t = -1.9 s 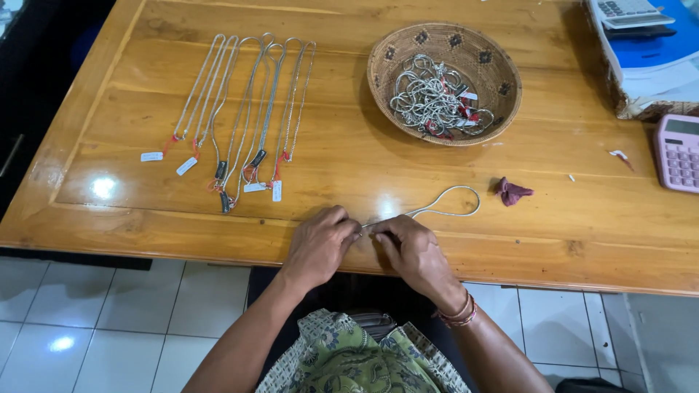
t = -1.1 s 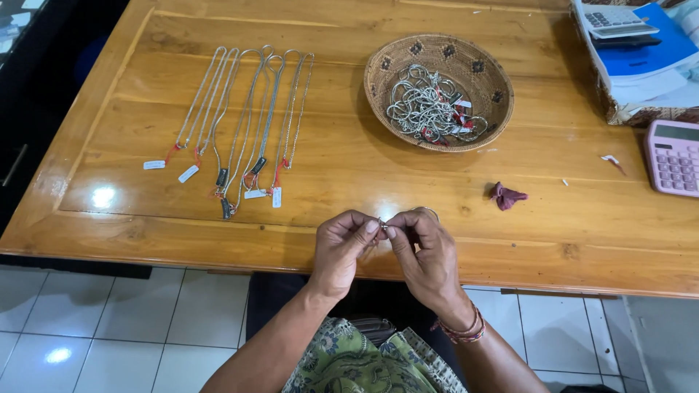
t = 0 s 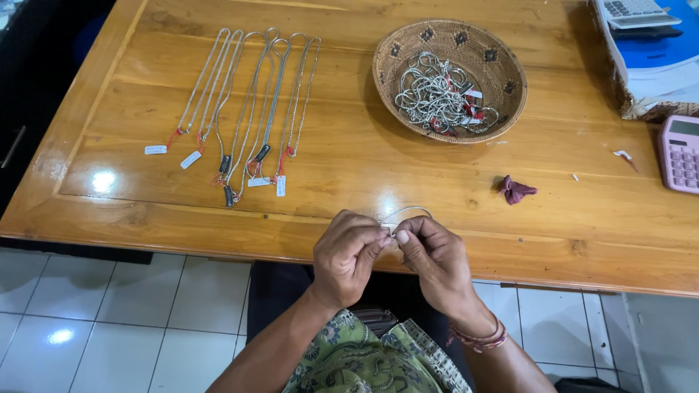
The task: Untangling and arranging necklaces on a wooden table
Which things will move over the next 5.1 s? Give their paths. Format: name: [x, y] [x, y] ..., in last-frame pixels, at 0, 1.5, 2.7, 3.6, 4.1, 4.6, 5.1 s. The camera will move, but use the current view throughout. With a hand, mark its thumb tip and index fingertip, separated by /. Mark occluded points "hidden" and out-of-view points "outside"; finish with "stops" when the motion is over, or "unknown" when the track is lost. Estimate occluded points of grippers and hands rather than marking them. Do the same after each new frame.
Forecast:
short silver necklace with dark tag: [395, 221] [396, 247] [319, 168] [323, 103] stops
left hand: [389, 234]/[390, 234] [342, 249]/[342, 249] [304, 233]/[289, 203] [328, 163]/[310, 144] [322, 166]/[307, 137] [322, 168]/[314, 148] [317, 173]/[314, 153]
right hand: [402, 234]/[396, 243] [468, 257]/[467, 267] [333, 121]/[335, 127] [336, 55]/[338, 59] [339, 58]/[330, 51] [490, 100]/[496, 115] [553, 33]/[553, 39]

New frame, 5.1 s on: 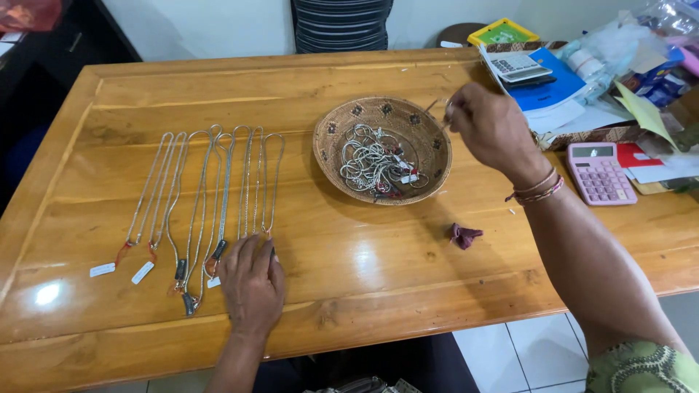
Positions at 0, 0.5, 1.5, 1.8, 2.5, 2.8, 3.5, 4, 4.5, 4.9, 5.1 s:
long twisted silver necklace with white tag: [428, 118] [445, 103] [481, 177] [481, 177] [485, 172] [501, 154] [536, 187] [414, 232] [382, 254] stops
tangled bunch of silver necklaces: [378, 163] [378, 163] [363, 165] [367, 163] [373, 162] [374, 161] [382, 160] stops
small maroon cloth: [464, 236] [464, 236] [464, 236] [464, 236] [464, 236] [464, 236] [464, 236] [464, 236] [464, 236] [452, 229] [478, 240]
left hand: [275, 258]/[269, 238] [278, 256]/[275, 239] [398, 164]/[404, 166] [397, 168]/[414, 156] [392, 158]/[401, 161] [369, 138]/[368, 130] [472, 175]/[488, 163] [335, 267]/[341, 271] [306, 275]/[302, 280] [318, 308]/[308, 291] [298, 313]/[302, 304]
right hand: [452, 107]/[453, 111] [481, 60]/[480, 74] [529, 172]/[522, 177] [525, 174]/[519, 180] [529, 170]/[522, 175] [572, 136]/[567, 138] [609, 107]/[610, 112] [504, 169]/[498, 176] [448, 214]/[453, 213] [466, 242]/[462, 227] [499, 240]/[493, 235]

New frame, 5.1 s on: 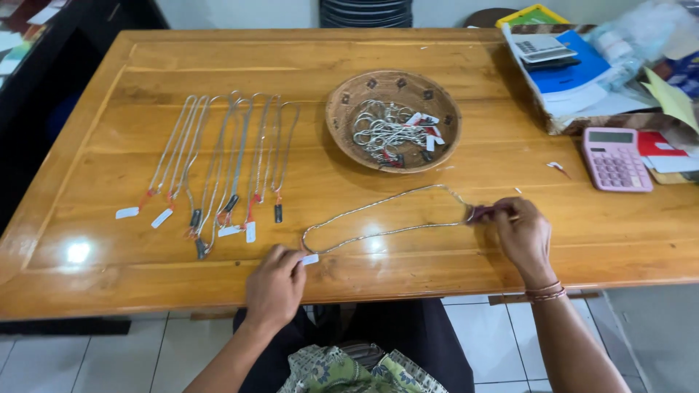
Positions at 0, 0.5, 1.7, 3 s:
small maroon cloth: [483, 213] [442, 231] hidden hidden
left hand: [301, 264]/[306, 257] [306, 264]/[300, 260] [304, 238]/[309, 234] [289, 243]/[287, 241]
right hand: [504, 214]/[498, 209] [443, 225]/[437, 221] [337, 263]/[337, 259] [357, 274]/[354, 268]

